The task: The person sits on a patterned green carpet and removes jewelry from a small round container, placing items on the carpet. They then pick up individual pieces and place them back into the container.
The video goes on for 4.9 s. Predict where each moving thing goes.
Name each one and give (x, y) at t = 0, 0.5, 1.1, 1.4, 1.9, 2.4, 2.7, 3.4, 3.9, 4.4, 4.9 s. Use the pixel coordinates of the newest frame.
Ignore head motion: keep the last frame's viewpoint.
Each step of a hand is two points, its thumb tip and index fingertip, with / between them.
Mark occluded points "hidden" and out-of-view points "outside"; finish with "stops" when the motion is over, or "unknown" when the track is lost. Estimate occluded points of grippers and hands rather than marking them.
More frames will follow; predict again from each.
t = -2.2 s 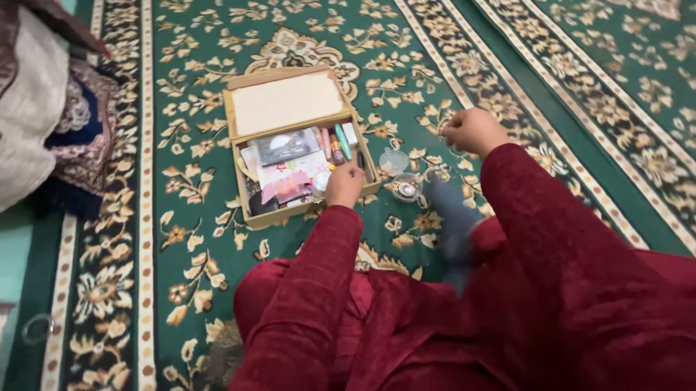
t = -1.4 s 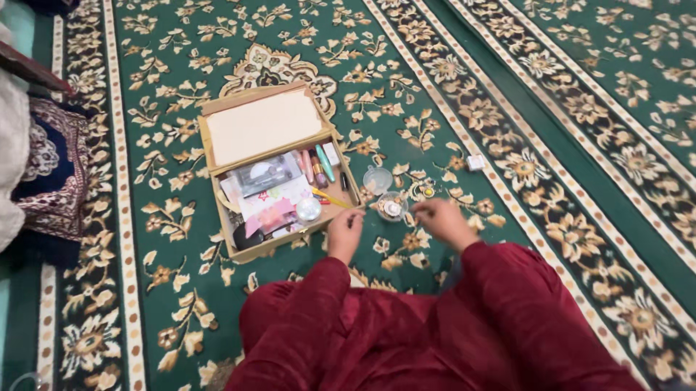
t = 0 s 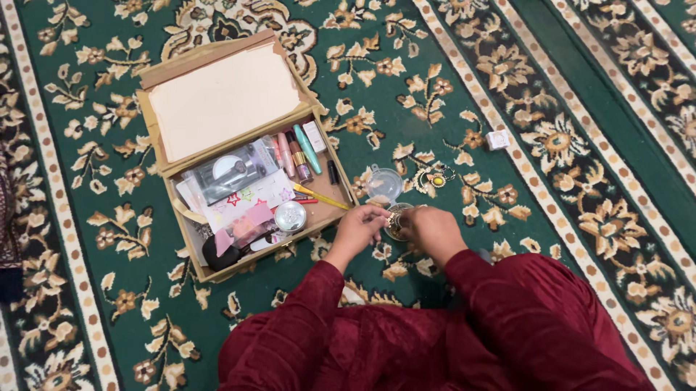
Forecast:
round silver earring: hidden hidden hidden hidden hidden hidden hidden (393, 216) (392, 212) (404, 212) (429, 196)
round silver earring: hidden hidden (400, 221) (403, 219) hidden hidden hidden (399, 227) (397, 226) (401, 225) (378, 208)
left hand: (383, 219)/(388, 216) (386, 219)/(388, 216) (387, 219)/(391, 210) (390, 220)/(393, 219) (379, 211)/(381, 210) (384, 214)/(385, 213) (387, 217)/(390, 208) (397, 228)/(394, 208) (388, 218)/(383, 212) (392, 225)/(391, 223) (373, 207)/(384, 196)
right hand: (404, 233)/(405, 222) (405, 231)/(405, 228) (409, 212)/(410, 220) (411, 204)/(406, 213) (415, 227)/(417, 220) (401, 230)/(404, 228) (405, 217)/(405, 217) (404, 211)/(401, 214) (405, 216)/(399, 205) (415, 208)/(409, 206) (438, 196)/(429, 195)

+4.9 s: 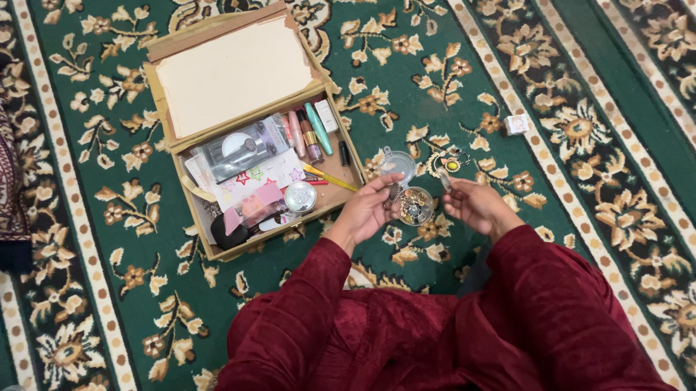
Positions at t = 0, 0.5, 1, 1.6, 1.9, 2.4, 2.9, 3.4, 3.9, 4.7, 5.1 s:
round silver earring: (445, 180) (443, 191) (452, 189) (464, 186) (464, 186) (463, 186) (462, 186) (471, 182) (468, 183) (463, 187) (463, 187)
round silver earring: (394, 192) (398, 192) (396, 193) (409, 206) (412, 209) (451, 184) (447, 181) stops
left hand: (388, 191)/(399, 180) (394, 196)/(397, 184) (394, 196)/(394, 192) (404, 203)/(408, 204) (408, 209)/(408, 208) (403, 204)/(409, 200) (390, 196)/(396, 195) (392, 197)/(399, 196) (390, 197)/(397, 196) (394, 200)/(399, 198) (401, 207)/(405, 199)
right hand: (454, 181)/(444, 180) (452, 188)/(446, 178) (465, 181)/(461, 171) (427, 222)/(426, 215) (424, 215)/(422, 215) (461, 187)/(463, 188) (470, 205)/(475, 187) (480, 187)/(482, 183) (449, 197)/(451, 190) (417, 215)/(422, 210) (412, 206)/(414, 207)

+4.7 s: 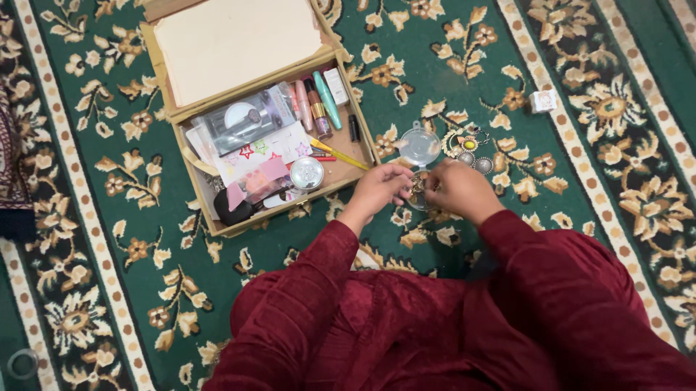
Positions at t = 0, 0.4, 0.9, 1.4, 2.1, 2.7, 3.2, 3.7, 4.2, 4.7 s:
small dark metal charm: hidden (421, 179) (414, 183) (414, 183) (416, 183) (443, 179) (449, 181) hidden hidden hidden
left hand: (405, 180)/(410, 177) (412, 187)/(417, 179) (407, 182)/(408, 176) (408, 181)/(412, 175) (409, 181)/(412, 174) (408, 180)/(412, 164) (405, 177)/(411, 166) (401, 173)/(405, 166) (403, 177)/(409, 171) (421, 199)/(430, 177)
right hand: (429, 197)/(434, 192) (424, 186)/(426, 188) (416, 188)/(424, 177) (417, 188)/(420, 181) (425, 184)/(419, 185) (450, 174)/(447, 172) (451, 183)/(456, 179) (433, 191)/(435, 186) (421, 195)/(424, 188) (438, 178)/(433, 179)

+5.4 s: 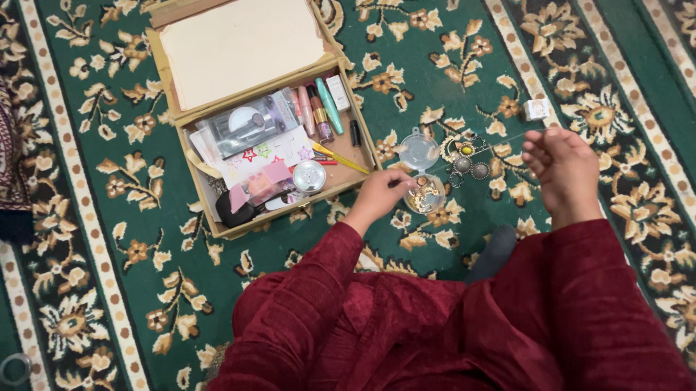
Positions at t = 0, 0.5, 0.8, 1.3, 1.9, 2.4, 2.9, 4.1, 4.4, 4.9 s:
thin silver chain: (495, 146) (479, 157) (425, 182) (429, 181) (441, 172) (437, 181) (434, 184) (486, 181) (484, 185) (483, 191)
left hand: (411, 184)/(413, 184) (413, 176)/(417, 183) (419, 180)/(430, 187) (406, 165)/(423, 164) (401, 154)/(435, 173) (397, 152)/(433, 166) (410, 162)/(440, 172) (396, 157)/(416, 162) stops
right hand: (553, 129)/(546, 131) (517, 143)/(514, 135) (439, 182)/(434, 176) (450, 167)/(441, 173) (471, 161)/(465, 164) (458, 167)/(450, 172) (446, 180)/(442, 182) (515, 172)/(511, 174) (507, 177)/(501, 180) (528, 169)/(518, 167)

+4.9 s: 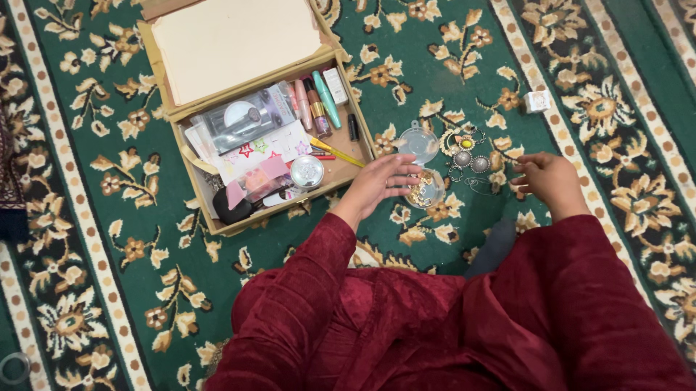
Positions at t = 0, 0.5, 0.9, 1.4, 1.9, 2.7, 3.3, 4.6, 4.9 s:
left hand: (397, 158)/(413, 159) (395, 160)/(411, 161) (397, 163)/(411, 163) (398, 165)/(409, 164) (421, 199)/(433, 186) (417, 182)/(418, 179) (408, 177)/(413, 176) stops
right hand: (527, 165)/(518, 162) (499, 175)/(494, 174) (418, 200)/(419, 188) (433, 188)/(437, 185) (436, 182)/(433, 187) (431, 184)/(422, 180) (467, 182)/(468, 183) (416, 202)/(416, 186) (420, 201)/(421, 186)

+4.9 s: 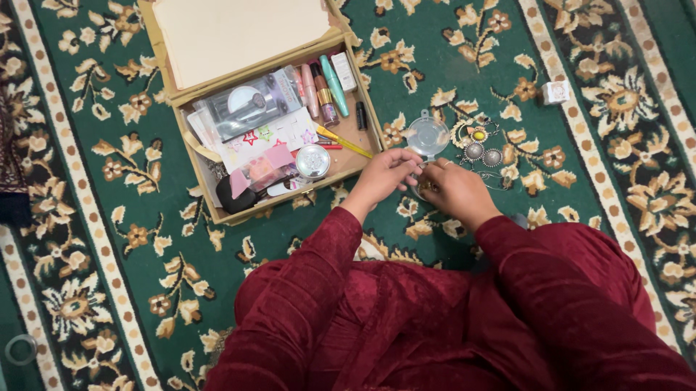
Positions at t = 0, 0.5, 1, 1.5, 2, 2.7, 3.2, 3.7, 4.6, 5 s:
yellow stone earring: hidden (426, 178) (425, 179) (493, 143) (491, 133) (496, 140) stops
left hand: (413, 163)/(419, 163) (421, 182)/(423, 178) (421, 181)/(419, 178) (416, 166)/(420, 165) (408, 159)/(415, 158) (412, 162)/(420, 161) (429, 186)/(438, 168) (425, 189)/(426, 178) (426, 186)/(425, 184) (421, 177)/(419, 177)
right hand: (424, 191)/(427, 175) (428, 186)/(431, 173) (440, 176)/(435, 172) (504, 143)/(502, 142) (500, 135)/(500, 136) (442, 183)/(440, 174) (443, 178)/(442, 173) (443, 177)/(442, 180) (448, 179)/(456, 178) (452, 177)/(461, 176)

